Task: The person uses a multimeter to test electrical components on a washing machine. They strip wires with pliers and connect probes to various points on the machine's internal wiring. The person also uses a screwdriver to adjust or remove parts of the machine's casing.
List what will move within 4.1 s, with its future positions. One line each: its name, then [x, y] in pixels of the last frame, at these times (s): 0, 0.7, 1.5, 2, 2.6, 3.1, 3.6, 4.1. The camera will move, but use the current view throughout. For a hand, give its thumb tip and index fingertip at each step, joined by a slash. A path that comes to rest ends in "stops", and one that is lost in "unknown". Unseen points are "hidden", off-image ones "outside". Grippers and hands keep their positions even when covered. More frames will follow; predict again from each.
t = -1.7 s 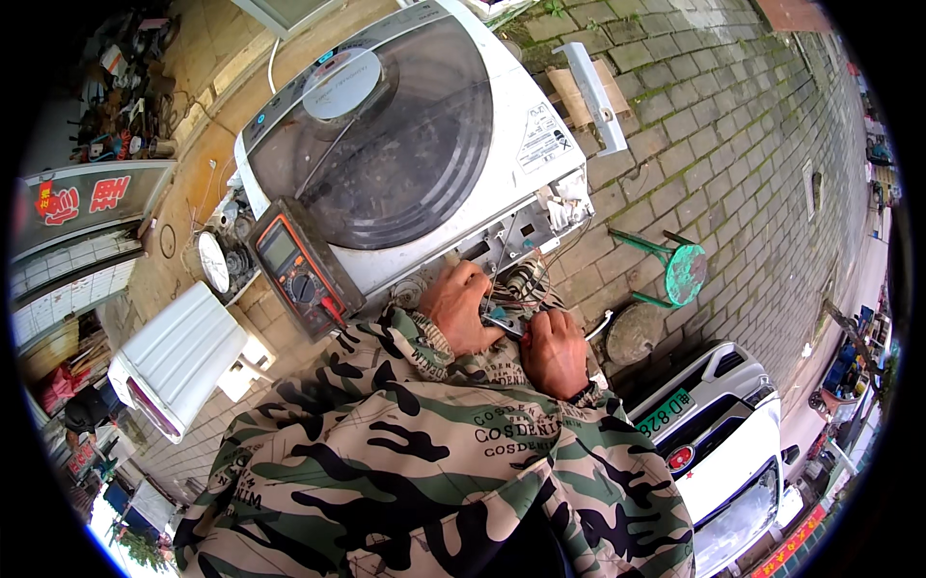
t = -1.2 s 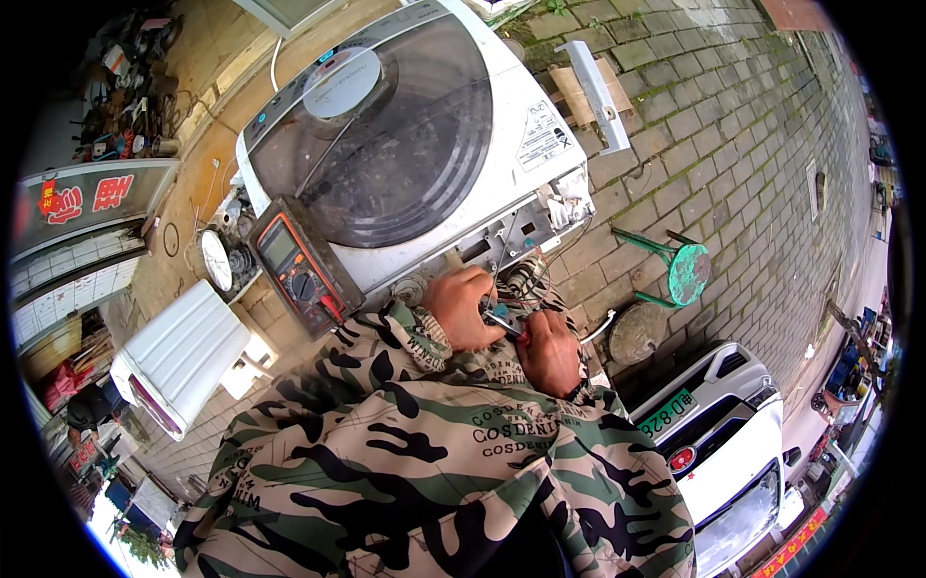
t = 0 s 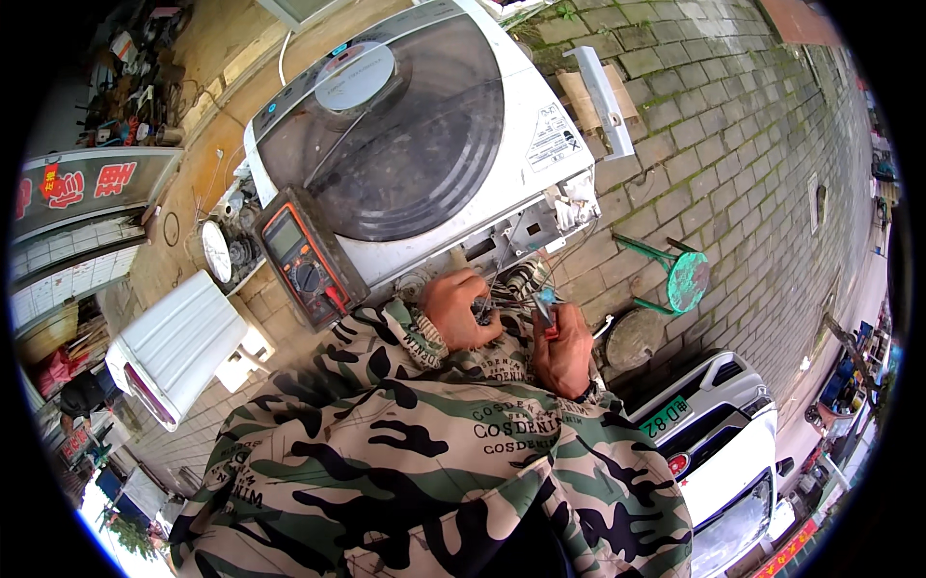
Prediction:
red-handled needle-nose pliers: [550, 324] [544, 308] [565, 300] [575, 291] [628, 245] [529, 124] [521, 139] [534, 135]
gray water inlet valve with blue opening: [482, 309] [477, 316] [475, 326] [482, 327] [500, 309] stops
blue wire connector: [546, 296] [531, 266] [531, 266] [531, 266] [531, 266] [531, 266] hidden hidden
left hand: [490, 313]/[479, 297] [494, 334]/[482, 295] [494, 335]/[459, 297] [495, 326]/[455, 300] [512, 316]/[480, 297] [477, 339]/[477, 332] [460, 302]/[470, 300] [457, 332]/[472, 328]
right hand: [539, 322]/[548, 317] [530, 315]/[542, 319] [560, 310]/[568, 306] [576, 302]/[581, 296] [621, 264]/[635, 262] [534, 148]/[541, 126] [522, 197]/[511, 181] [514, 240]/[507, 236]

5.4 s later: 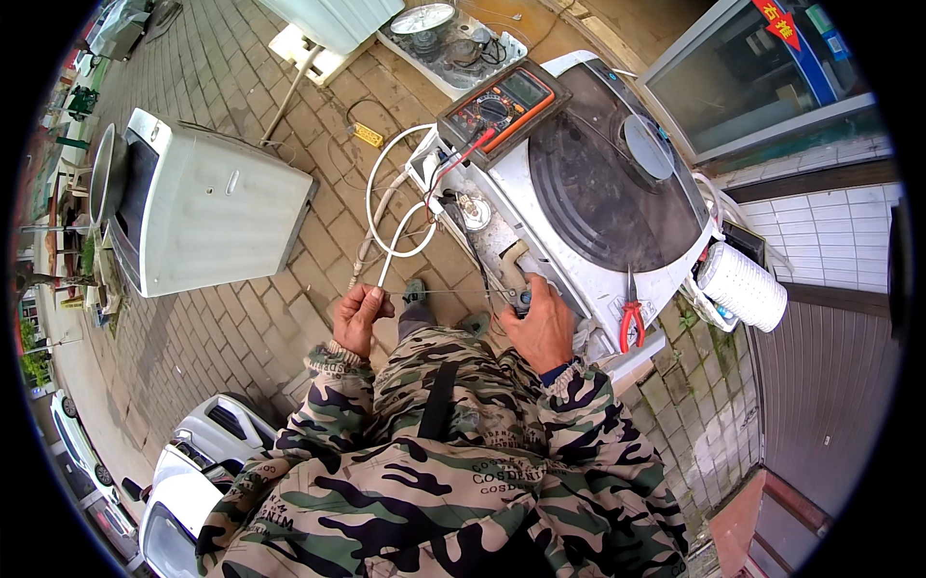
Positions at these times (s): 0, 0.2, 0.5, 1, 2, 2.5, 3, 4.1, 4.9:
gray water inlet valve with blue opening: [521, 301] [515, 313] [506, 326] stops
thin metal rod with looped end: [441, 290] [372, 292] [392, 296] [517, 388] [582, 208] [579, 197] hidden [587, 211] [587, 211]
red multimeter probe: hidden hidden hidden hidden hidden [440, 189] [422, 223] [430, 230] [410, 241]
black multimeter probe: hidden hidden hidden hidden hidden [434, 202] [417, 222] [424, 230] [416, 249]
left hand: [375, 290]/[384, 300] [313, 282]/[321, 292] [325, 294]/[335, 305] [463, 363]/[464, 373] [464, 321]/[450, 283] [447, 216]/[434, 185] [436, 230]/[420, 214] [435, 235]/[428, 230] [409, 223]/[411, 240]
right hand: [508, 306]/[528, 279] [503, 313]/[522, 292] [511, 346]/[532, 319] [579, 418]/[567, 400] [597, 270]/[603, 264] [580, 249]/[588, 240] [513, 128]/[520, 120] [520, 122]/[526, 98] [395, 260]/[412, 242]

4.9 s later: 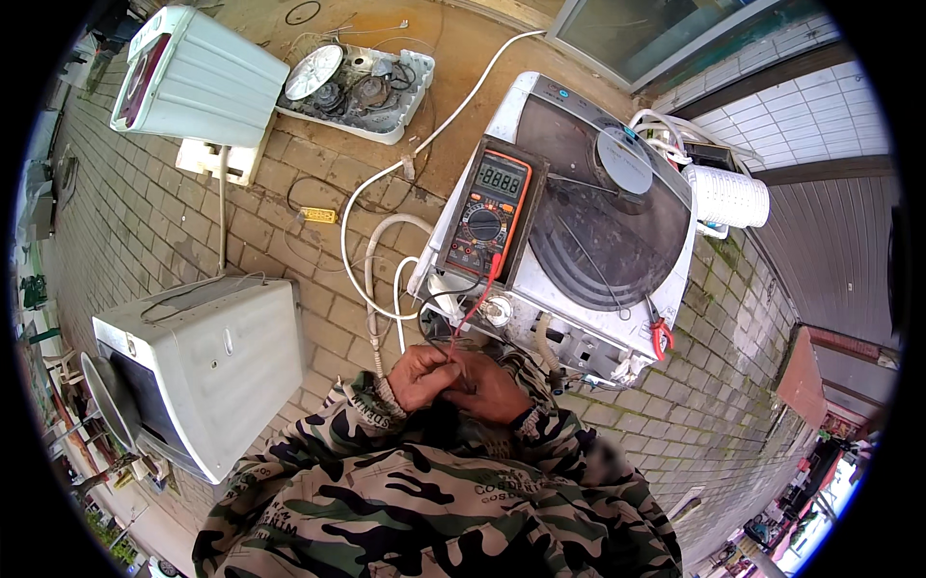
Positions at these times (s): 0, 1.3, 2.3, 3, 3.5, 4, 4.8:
red multimeter probe: [456, 371] [640, 444] [624, 460] [623, 385] [618, 384] [616, 382] [607, 375]
black multimeter probe: [464, 376] [649, 433] [648, 453] [647, 391] [643, 389] [643, 386] [635, 375]
left hand: [453, 367]/[461, 377] [560, 409]/[574, 398] [572, 376]/[579, 361] [570, 377]/[571, 372] [569, 384]/[576, 372] [570, 382]/[577, 371] [581, 390]/[583, 383]
right hand: [448, 387]/[451, 362] [638, 441]/[621, 458] [623, 462]/[615, 459] [631, 385]/[620, 379] [626, 384]/[613, 380] [624, 381]/[611, 377] [617, 374]/[605, 374]

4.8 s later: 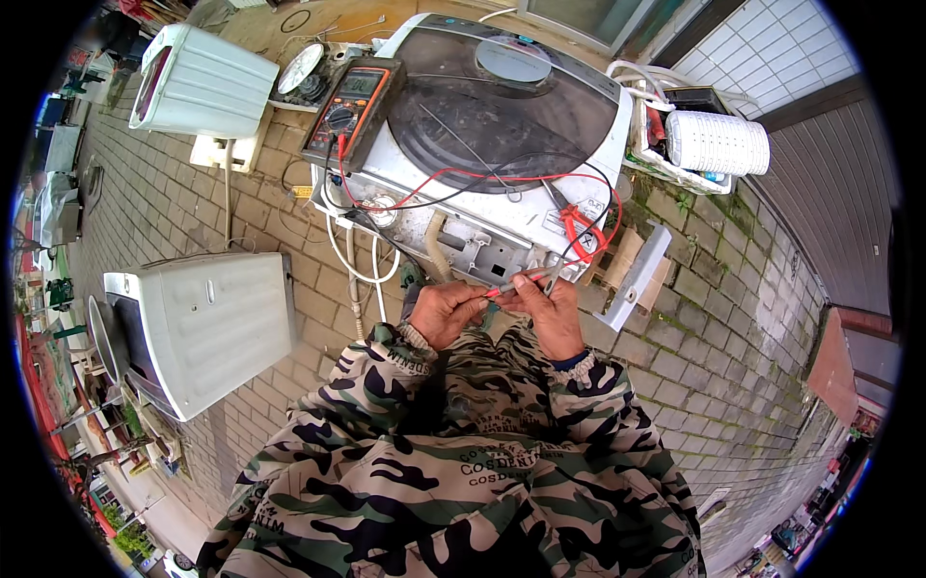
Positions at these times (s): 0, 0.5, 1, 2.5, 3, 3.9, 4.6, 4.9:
red multimeter probe: [515, 285] [495, 260] [506, 267] [515, 286] [504, 279] [515, 283] [510, 309] [505, 303]
black multimeter probe: [551, 285] [537, 329] [530, 332] [525, 348] [528, 357] [524, 345] [510, 322] [509, 315]
left hand: [484, 303]/[489, 296] [462, 276]/[470, 279] [471, 275]/[475, 283] [487, 289]/[485, 298] [474, 280]/[475, 289] [487, 288]/[484, 299] [481, 316]/[481, 316] [476, 308]/[478, 306]
right hand: [521, 277]/[512, 282] [524, 313]/[507, 326] [508, 318]/[505, 312] [518, 333]/[519, 329] [516, 345]/[519, 340] [519, 329]/[521, 327] [509, 317]/[509, 314] [507, 308]/[497, 312]

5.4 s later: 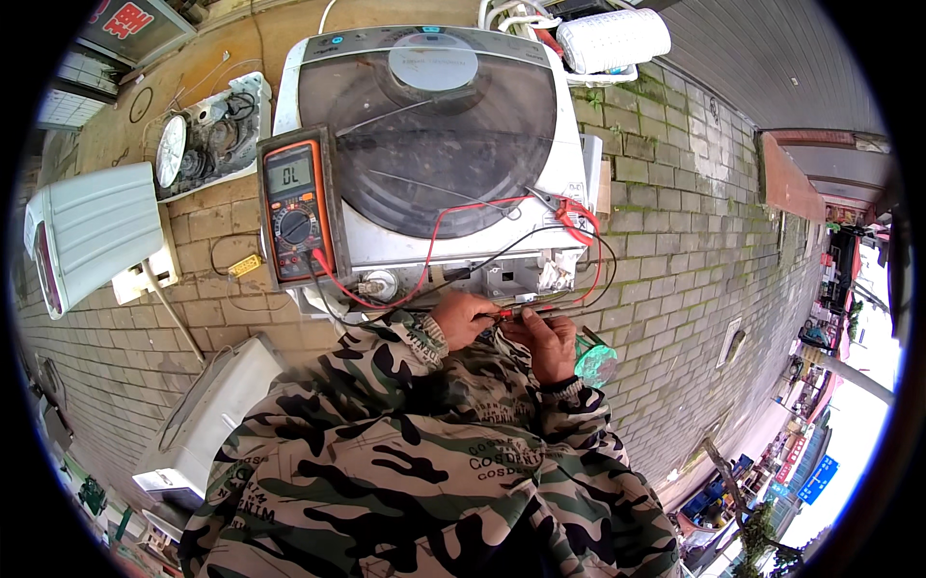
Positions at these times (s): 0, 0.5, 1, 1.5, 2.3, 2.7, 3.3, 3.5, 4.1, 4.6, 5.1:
red multimeter probe: [527, 309] [529, 303] [526, 301] [528, 299] [616, 296] [632, 164] [492, 153] stops
black multimeter probe: [544, 318] [553, 310] [568, 317] [559, 316] [598, 319] [627, 179] [518, 163] stops
left hand: [494, 322]/[498, 311] [497, 308]/[502, 301] [495, 303]/[498, 299] [496, 305]/[497, 301] [489, 345]/[493, 334] [471, 337]/[468, 322] [425, 359]/[429, 360] [354, 342]/[373, 348] [433, 331]/[430, 330] [452, 306]/[471, 304] [445, 307]/[465, 297]
right hand: [529, 310]/[519, 313] [538, 307]/[524, 310] [548, 315]/[541, 312] [545, 314]/[540, 312] [596, 310]/[589, 319] [626, 177]/[612, 170] [527, 298]/[549, 300] [528, 328]/[548, 326] [518, 338]/[524, 329] [524, 335]/[524, 320] [494, 338]/[493, 293]

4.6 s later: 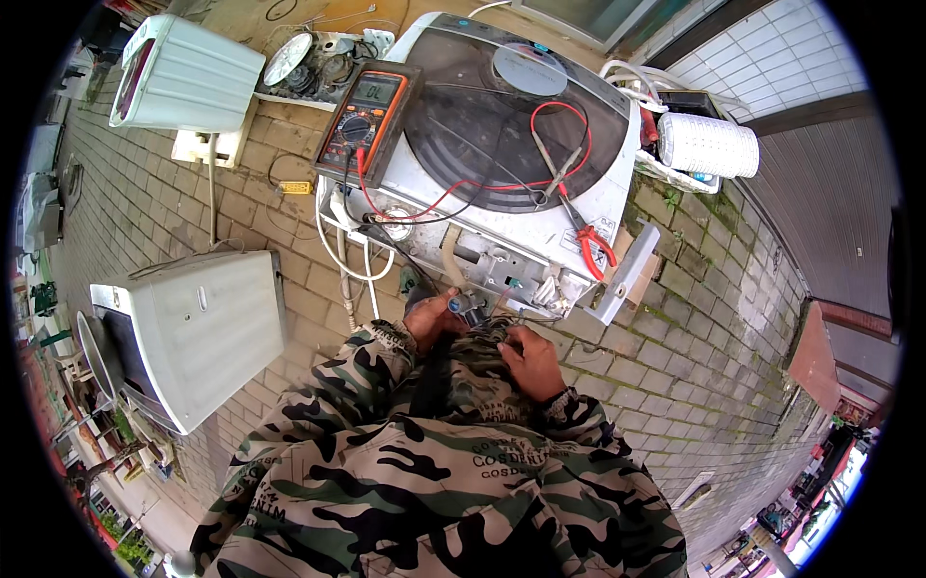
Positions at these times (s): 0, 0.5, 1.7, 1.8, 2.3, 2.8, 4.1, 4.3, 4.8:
gray water inlet valve with blue opening: [466, 306] [473, 303] [480, 278] [484, 277] [480, 278] [477, 282] [470, 310] [469, 309] [468, 303]
left hand: [451, 288]/[468, 299] [444, 283]/[466, 288] [461, 264]/[484, 270] [465, 263]/[485, 271] [463, 263]/[483, 264] [464, 268]/[483, 271] [462, 325]/[473, 305] [463, 322]/[475, 303] [462, 293]/[486, 294]
right hand: [501, 346]/[509, 334] [472, 328]/[492, 287] [506, 272]/[495, 283] [507, 273]/[496, 284] [516, 267]/[495, 285] [491, 294]/[491, 304] [480, 336]/[492, 320] [480, 336]/[492, 320] [480, 327]/[481, 325]

